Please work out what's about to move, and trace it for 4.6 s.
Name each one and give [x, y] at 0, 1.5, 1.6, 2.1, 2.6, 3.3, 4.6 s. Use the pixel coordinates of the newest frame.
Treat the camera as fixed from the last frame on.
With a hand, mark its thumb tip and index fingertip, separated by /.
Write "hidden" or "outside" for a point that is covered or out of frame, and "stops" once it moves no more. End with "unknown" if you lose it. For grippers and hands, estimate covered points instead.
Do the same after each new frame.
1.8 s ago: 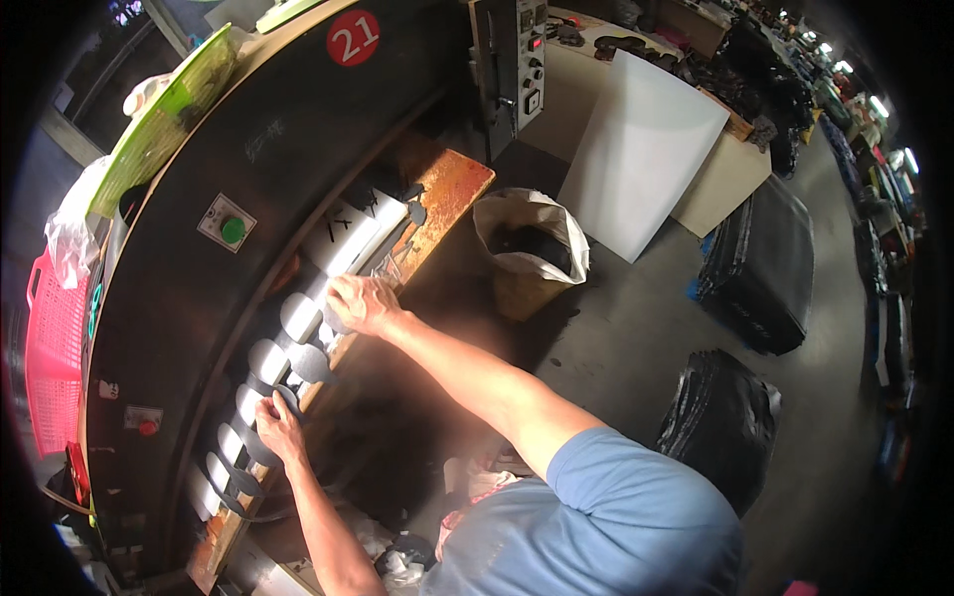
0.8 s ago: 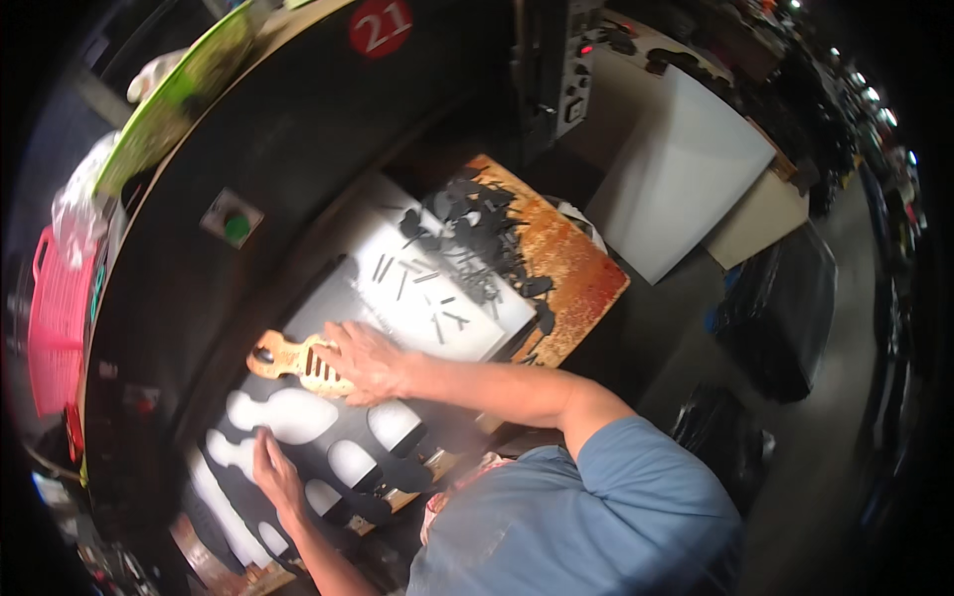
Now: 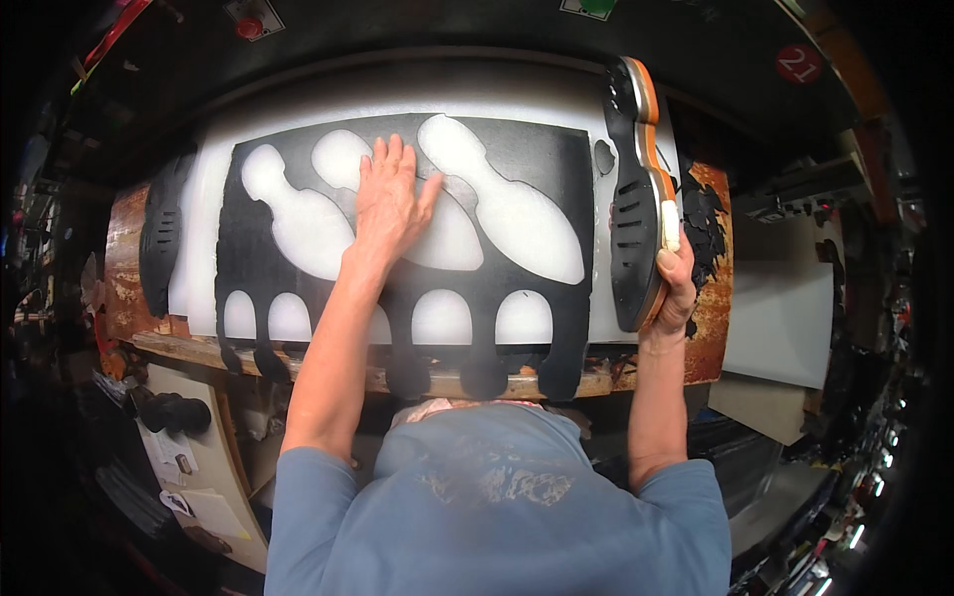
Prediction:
orange sole-shaped cutting die: [650, 194] [654, 216] [650, 217] [619, 200] [563, 209] stops
single black slotted rubber sole: [628, 201] [415, 191] [414, 191] [419, 186] [420, 183] [269, 214] hidden
left hand: [433, 179]/[416, 144] [369, 258]/[386, 251] [369, 257]/[386, 245] [385, 251]/[379, 230] [400, 256]/[396, 232] [257, 260]/[253, 246] [169, 246]/[161, 246]
right hand: [660, 255]/[637, 199] [701, 225]/[654, 195] [666, 221]/[657, 201] [604, 241]/[639, 206] [442, 211]/[458, 179] [290, 230]/[296, 195] [202, 226]/[205, 197]

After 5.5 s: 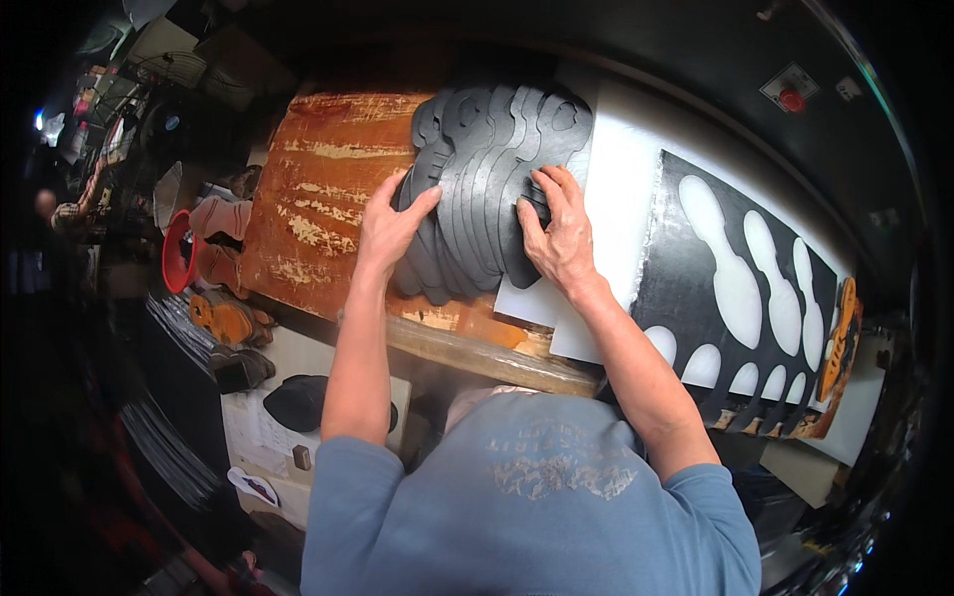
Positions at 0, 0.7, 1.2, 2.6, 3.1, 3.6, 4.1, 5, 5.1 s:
stack of black rubber soles: [484, 186] [501, 181] [487, 186] [464, 155] [406, 156] [425, 211] [419, 204] [411, 204] [409, 206]
left hand: [436, 191]/[412, 176] [479, 199]/[431, 152] [460, 201]/[452, 165] [486, 276]/[430, 184] [428, 242]/[369, 173] [392, 289]/[375, 207] [381, 279]/[357, 199] [389, 281]/[362, 205] [392, 282]/[365, 207]
right hand: [525, 204]/[537, 175] [530, 199]/[540, 172] [526, 198]/[540, 169] [490, 184]/[486, 171] [437, 220]/[454, 177] [476, 221]/[505, 112] [477, 216]/[509, 104] [484, 214]/[451, 133] [486, 210]/[451, 137]

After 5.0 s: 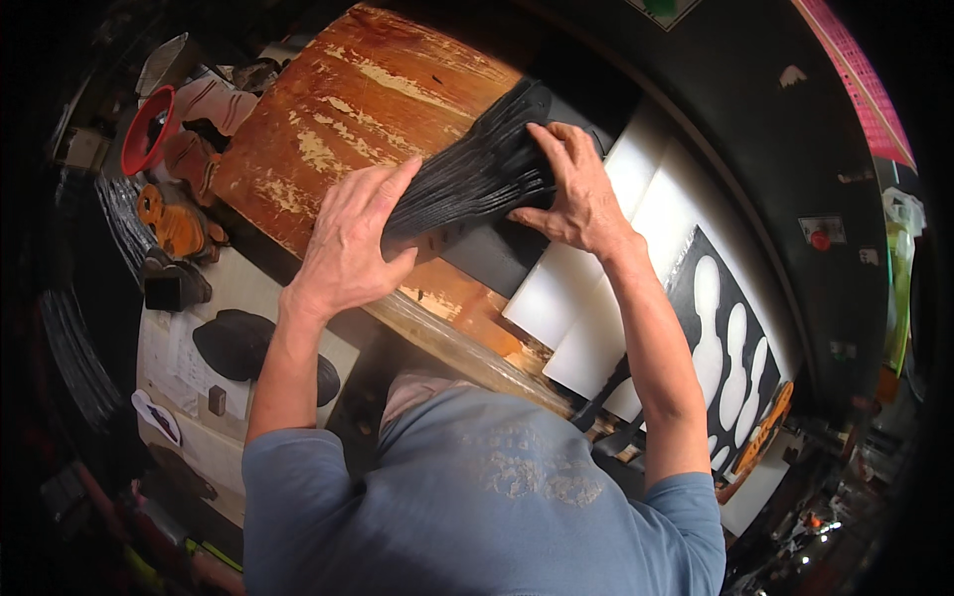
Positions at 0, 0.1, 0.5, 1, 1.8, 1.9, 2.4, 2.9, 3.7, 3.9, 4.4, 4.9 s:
stack of black rubber soles: [471, 176] [466, 177] [469, 176] [470, 178] [469, 181] [467, 181] [465, 185] [466, 185] [458, 189] [439, 179] [444, 176] [434, 188]
left hand: [401, 247]/[415, 153] [403, 249]/[416, 156] [417, 249]/[424, 159] [417, 248]/[424, 159] [418, 246]/[427, 161] [418, 245]/[429, 161] [416, 242]/[421, 152] [414, 241]/[426, 158] [410, 240]/[422, 157] [378, 230]/[381, 139] [386, 236]/[382, 145] [399, 231]/[391, 151]
right hand: [521, 212]/[533, 121] [523, 209]/[530, 125] [523, 206]/[532, 126] [531, 213]/[532, 134] [526, 203]/[530, 159] [527, 200]/[529, 157] [529, 210]/[524, 169] [526, 204]/[520, 165] [524, 201]/[500, 128] [505, 210]/[499, 121] [490, 226]/[518, 107] [484, 208]/[482, 132]

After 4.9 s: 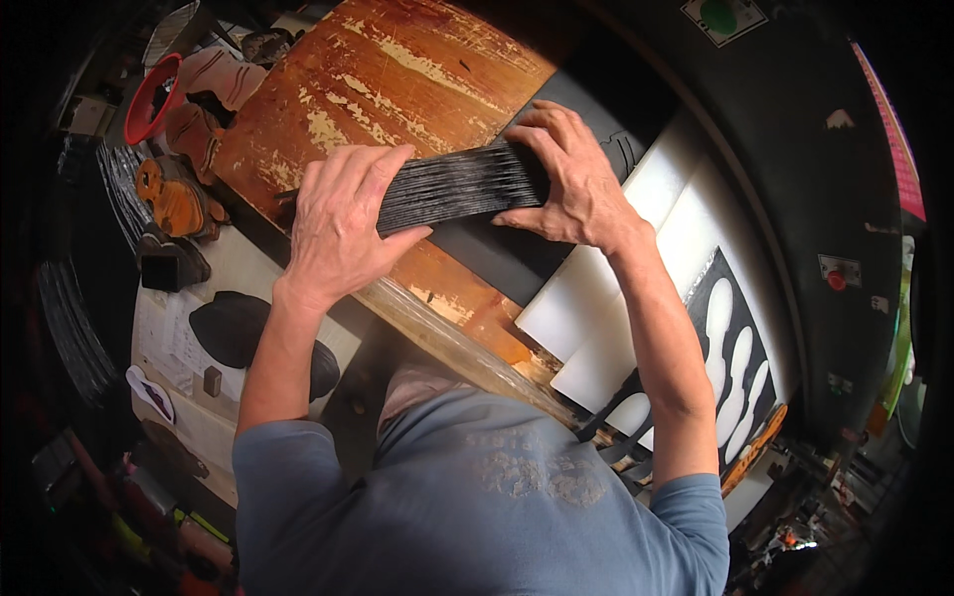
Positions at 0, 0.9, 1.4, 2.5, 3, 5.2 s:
stack of black rubber soles: [455, 185] [455, 194] [434, 203] [460, 184] [456, 178] [265, 340]
left hand: [414, 229]/[412, 143] [412, 248]/[393, 159] [412, 243]/[398, 157] [461, 227]/[414, 135] [453, 223]/[397, 148] [275, 358]/[278, 338]
right hand: [505, 209]/[511, 128] [521, 240]/[526, 140] [500, 238]/[491, 165] [512, 219]/[502, 153] [535, 210]/[512, 144] [296, 339]/[312, 315]

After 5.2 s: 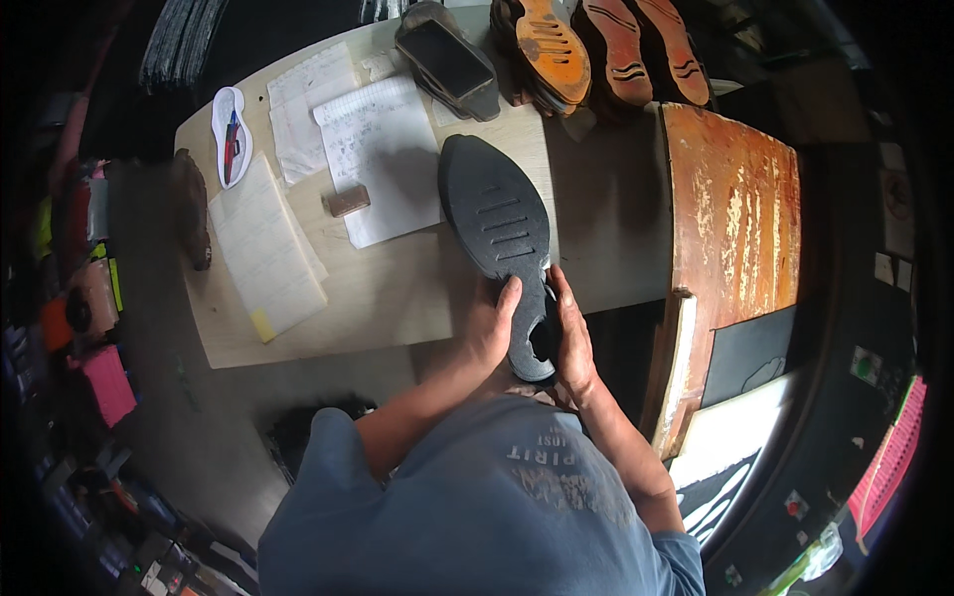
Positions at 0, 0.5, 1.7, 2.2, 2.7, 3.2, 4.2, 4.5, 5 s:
left hand: [515, 279]/[506, 254] [466, 299]/[454, 278] [680, 481]/[704, 472] [682, 465]/[707, 460] [694, 449]/[715, 445] [698, 436]/[719, 431] [699, 430]/[720, 425] [700, 431]/[721, 426] [703, 449]/[720, 442]
right hand: [568, 292]/[553, 269] [608, 312]/[577, 295] [652, 542]/[658, 545] [646, 547]/[652, 552] [633, 563]/[650, 571] [644, 562]/[665, 561] [656, 574]/[661, 574] [639, 572]/[649, 570] [625, 579]/[633, 580]

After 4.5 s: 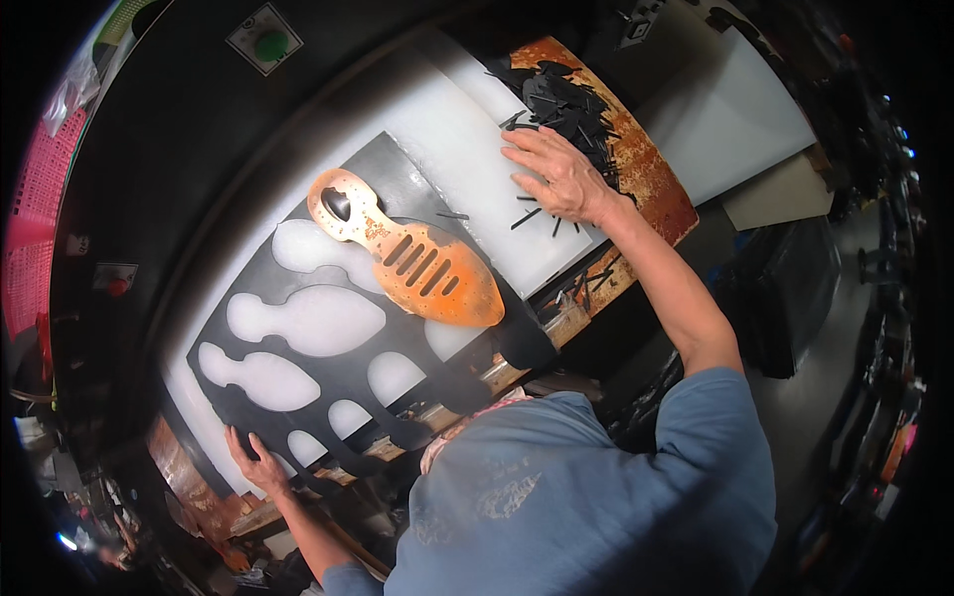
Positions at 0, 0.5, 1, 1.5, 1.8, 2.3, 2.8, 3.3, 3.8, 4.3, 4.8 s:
pile of black rubber scraps: [566, 116] [565, 121] [563, 125] [583, 129] [595, 135] [617, 111] hidden hidden hidden hidden hidden
left hand: [250, 437]/[230, 427] [248, 438]/[230, 429] [593, 246]/[535, 187] [615, 189]/[552, 142] [604, 175]/[547, 132] [624, 146]/[589, 96] [622, 95]/[589, 65] [551, 110]/[520, 95] [614, 67]/[599, 65] [515, 110]/[490, 100] [523, 183]/[507, 155]
right hand: [520, 174]/[510, 145] [548, 203]/[541, 178] [475, 57]/[479, 51] [517, 109]/[497, 89] [528, 125]/[514, 114] [577, 94]/[568, 92] [623, 67]/[612, 68] [577, 207]/[555, 191] [607, 147]/[611, 153] [617, 224]/[602, 191] [611, 235]/[606, 225]

